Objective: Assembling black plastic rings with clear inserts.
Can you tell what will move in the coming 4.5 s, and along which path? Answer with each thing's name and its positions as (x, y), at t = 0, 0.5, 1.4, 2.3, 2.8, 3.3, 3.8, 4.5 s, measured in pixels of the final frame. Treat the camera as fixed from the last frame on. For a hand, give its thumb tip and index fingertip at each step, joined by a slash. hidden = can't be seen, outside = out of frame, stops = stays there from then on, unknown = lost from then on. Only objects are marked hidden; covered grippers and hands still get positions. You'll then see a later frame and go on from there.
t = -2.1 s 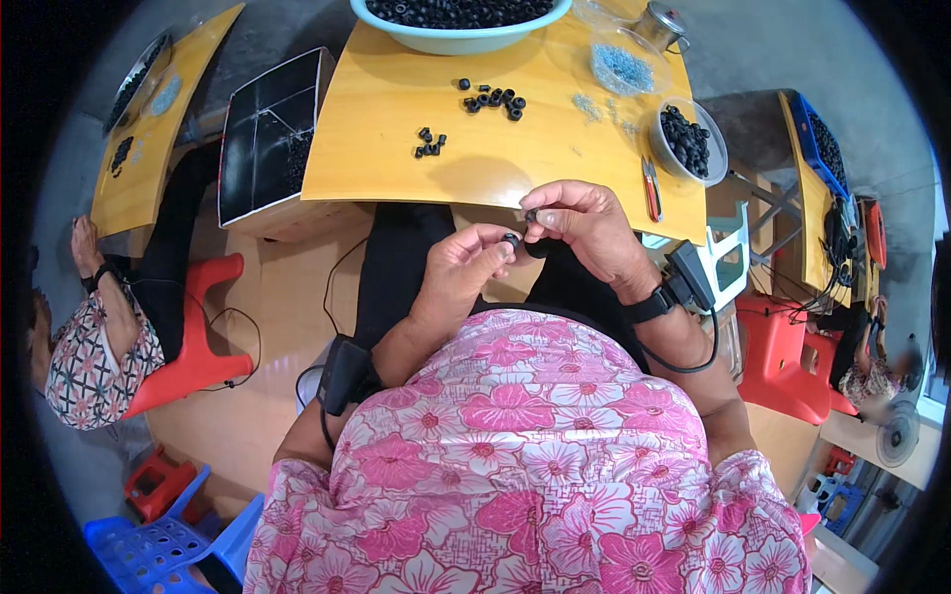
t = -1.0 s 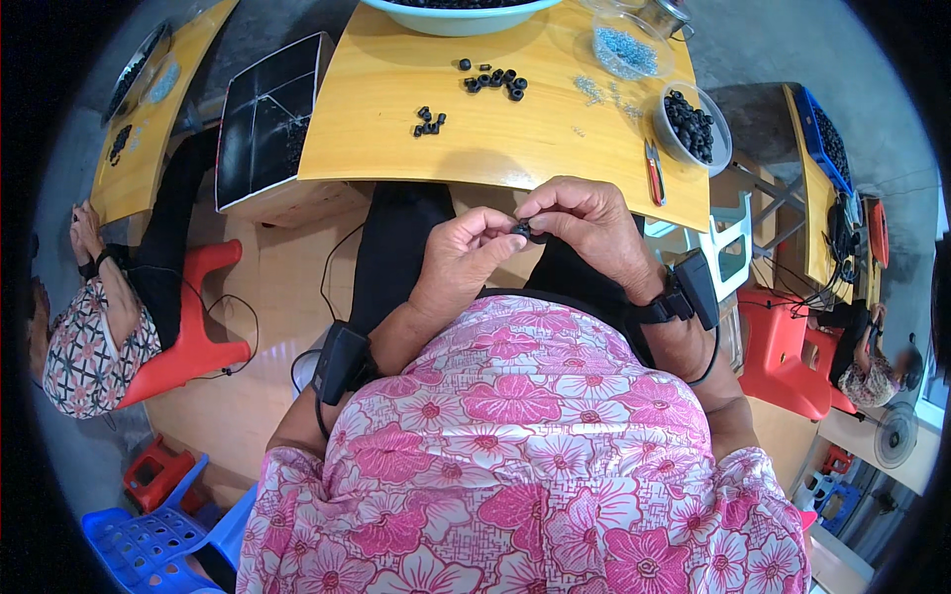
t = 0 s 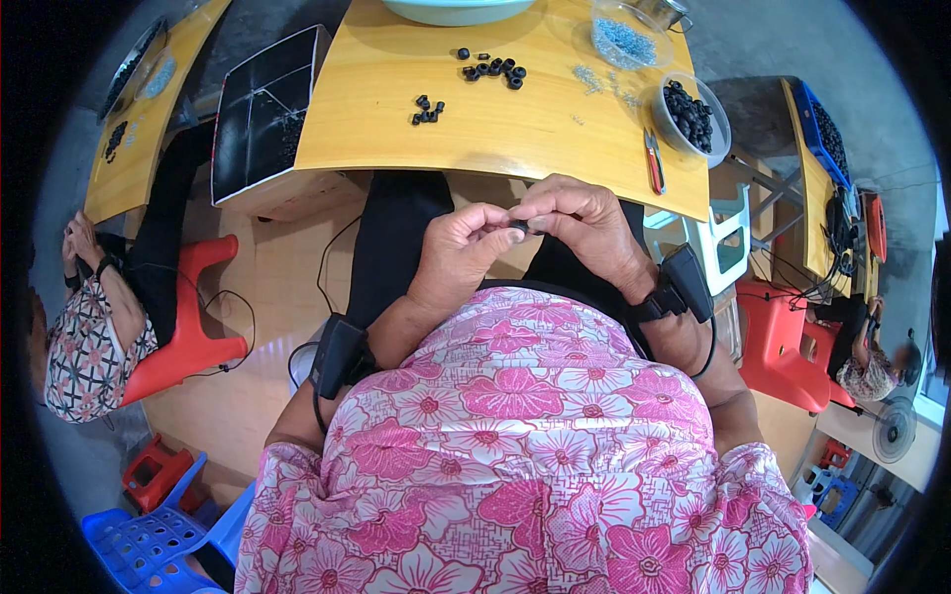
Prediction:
right hand: (535, 223)/(517, 217) (529, 222)/(517, 213) (529, 228)/(520, 216) (529, 231)/(520, 224) (536, 226)/(521, 217) (526, 226)/(520, 224) (526, 217)/(515, 216) (529, 218)/(516, 236)

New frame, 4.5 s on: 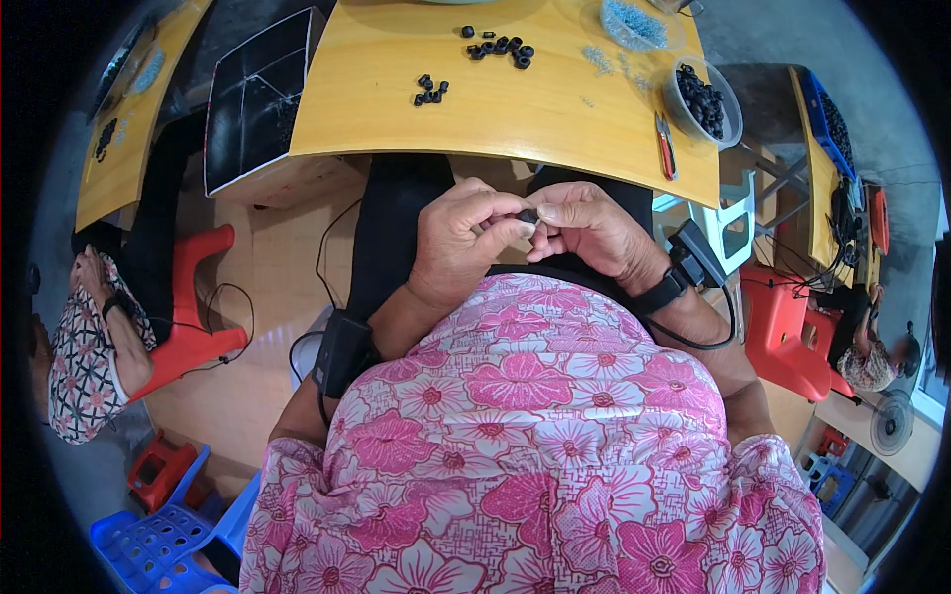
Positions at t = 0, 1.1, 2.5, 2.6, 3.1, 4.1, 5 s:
left hand: (522, 228)/(522, 213) (534, 233)/(533, 183) (523, 224)/(528, 212) stops
right hand: (540, 202)/(525, 221) (533, 225)/(524, 202) (540, 209)/(524, 211) (538, 207)/(524, 207) (540, 210)/(532, 209) (537, 208)/(528, 200) (544, 206)/(534, 231)

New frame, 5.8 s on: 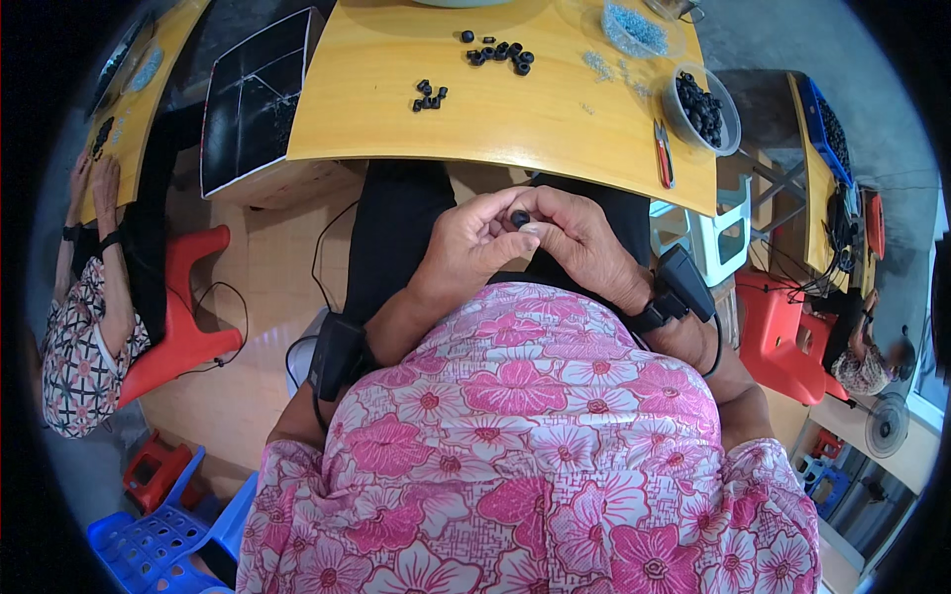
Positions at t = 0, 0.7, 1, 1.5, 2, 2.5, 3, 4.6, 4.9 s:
black plastic ring cap: (520, 218) (520, 210) (521, 203) (515, 199) (517, 192) (515, 184) (518, 187) (618, 118) (708, 103)
left hand: (530, 240)/(531, 194) (528, 232)/(531, 187) (532, 221)/(535, 183) (526, 209)/(531, 182) (530, 205)/(534, 187) (516, 193)/(526, 169) (513, 197)/(518, 179) (510, 211)/(518, 187) (511, 212)/(522, 188)
right hand: (526, 230)/(518, 217) (529, 226)/(515, 195) (528, 219)/(517, 191) (524, 212)/(512, 195) (525, 203)/(512, 194) (531, 173)/(512, 182) (532, 169)/(517, 189) (615, 127)/(611, 124) (698, 109)/(705, 97)

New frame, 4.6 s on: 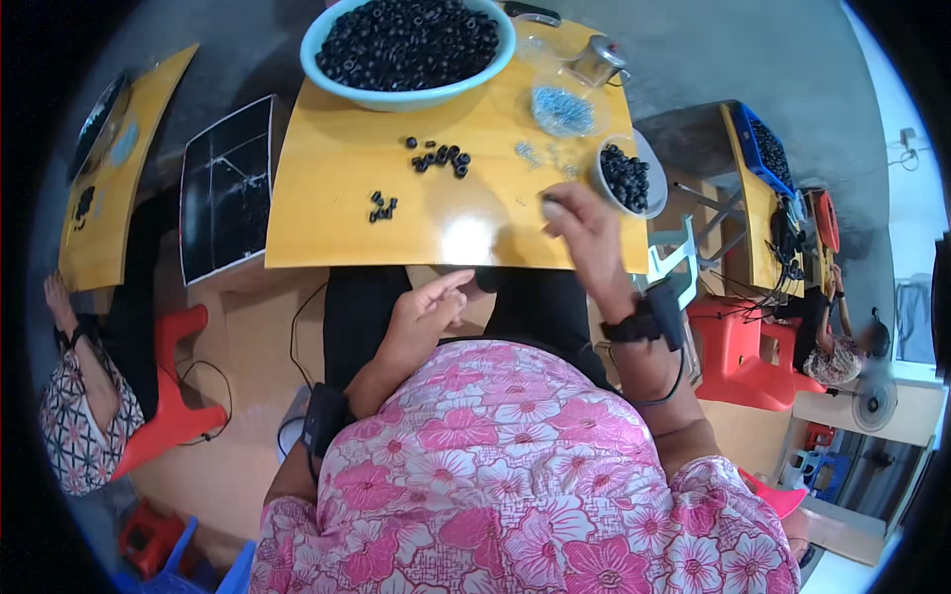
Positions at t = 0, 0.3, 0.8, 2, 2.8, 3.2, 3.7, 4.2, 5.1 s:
black plastic ring cap: (548, 200) (635, 164) hidden hidden hidden hidden hidden hidden hidden
black plastic ring cap: (461, 171) (461, 171) (461, 171) (465, 168) (453, 266) (449, 272) stops
left hand: (459, 299)/(466, 274) (461, 299)/(469, 274) (456, 289)/(461, 265) (450, 287)/(460, 268) (447, 273)/(453, 264) stops
right hand: (545, 210)/(543, 206) (625, 172)/(633, 158) (466, 209)/(458, 193) (467, 178)/(479, 169) (463, 273)/(455, 258) (484, 260)/(474, 248) (532, 208)/(534, 203) (531, 210)/(531, 206) (467, 271)/(466, 264)

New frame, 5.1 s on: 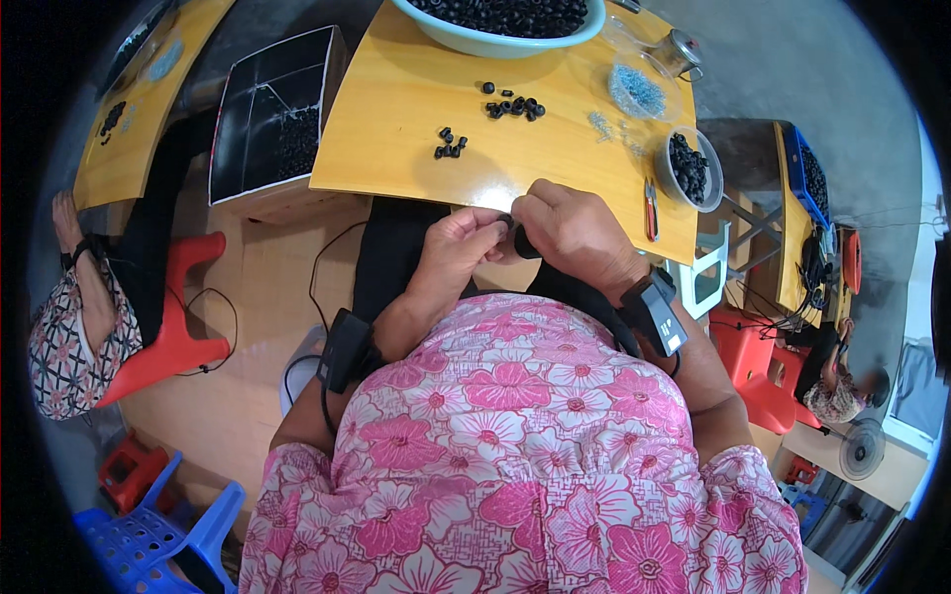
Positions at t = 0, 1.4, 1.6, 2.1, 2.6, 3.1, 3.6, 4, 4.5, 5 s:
small black plastic sleeve: (462, 143) (463, 147) (466, 148) (503, 186) (520, 216) (514, 214) (516, 212) (519, 213) (517, 218) (515, 221)
right hand: (528, 227)/(530, 219) (480, 149)/(469, 140) (478, 152)/(470, 143) (508, 190)/(504, 185) (523, 226)/(519, 216) (519, 215)/(511, 207) (525, 213)/(517, 204) (530, 211)/(519, 203) (528, 214)/(517, 208) (525, 214)/(515, 211)

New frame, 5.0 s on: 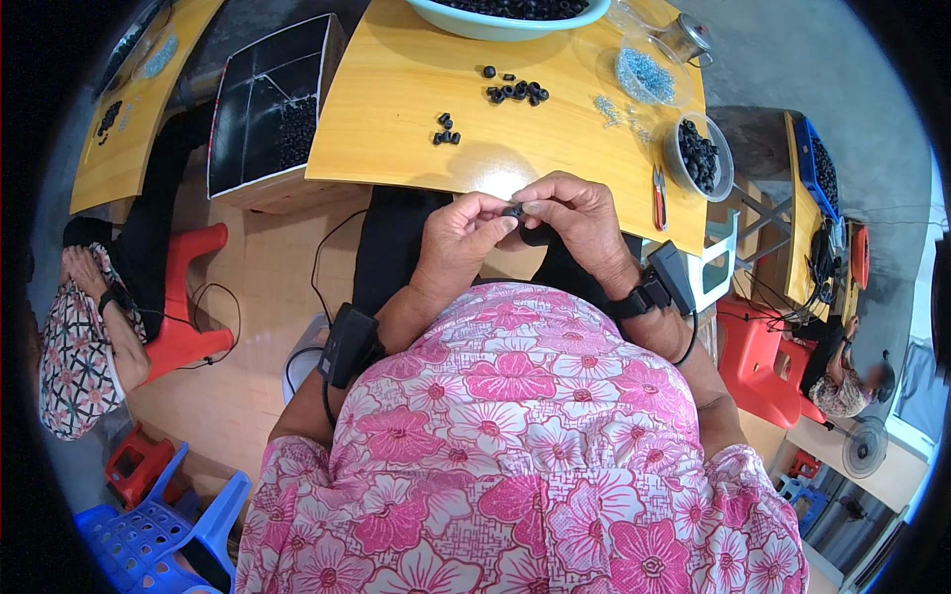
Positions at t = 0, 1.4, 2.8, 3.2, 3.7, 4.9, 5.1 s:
black plastic ring cap: (511, 212) (507, 214) (518, 227) stops
left hand: (511, 224)/(511, 211) (508, 224)/(512, 213) (514, 237)/(516, 222) (513, 247)/(517, 230) (515, 247)/(519, 231) (533, 255)/(531, 208) (531, 254)/(530, 211)
right hand: (529, 202)/(519, 198) (524, 207)/(512, 201) (532, 214)/(521, 235) (534, 225)/(523, 243) (531, 228)/(523, 244) (530, 249)/(517, 229) (528, 250)/(515, 230)

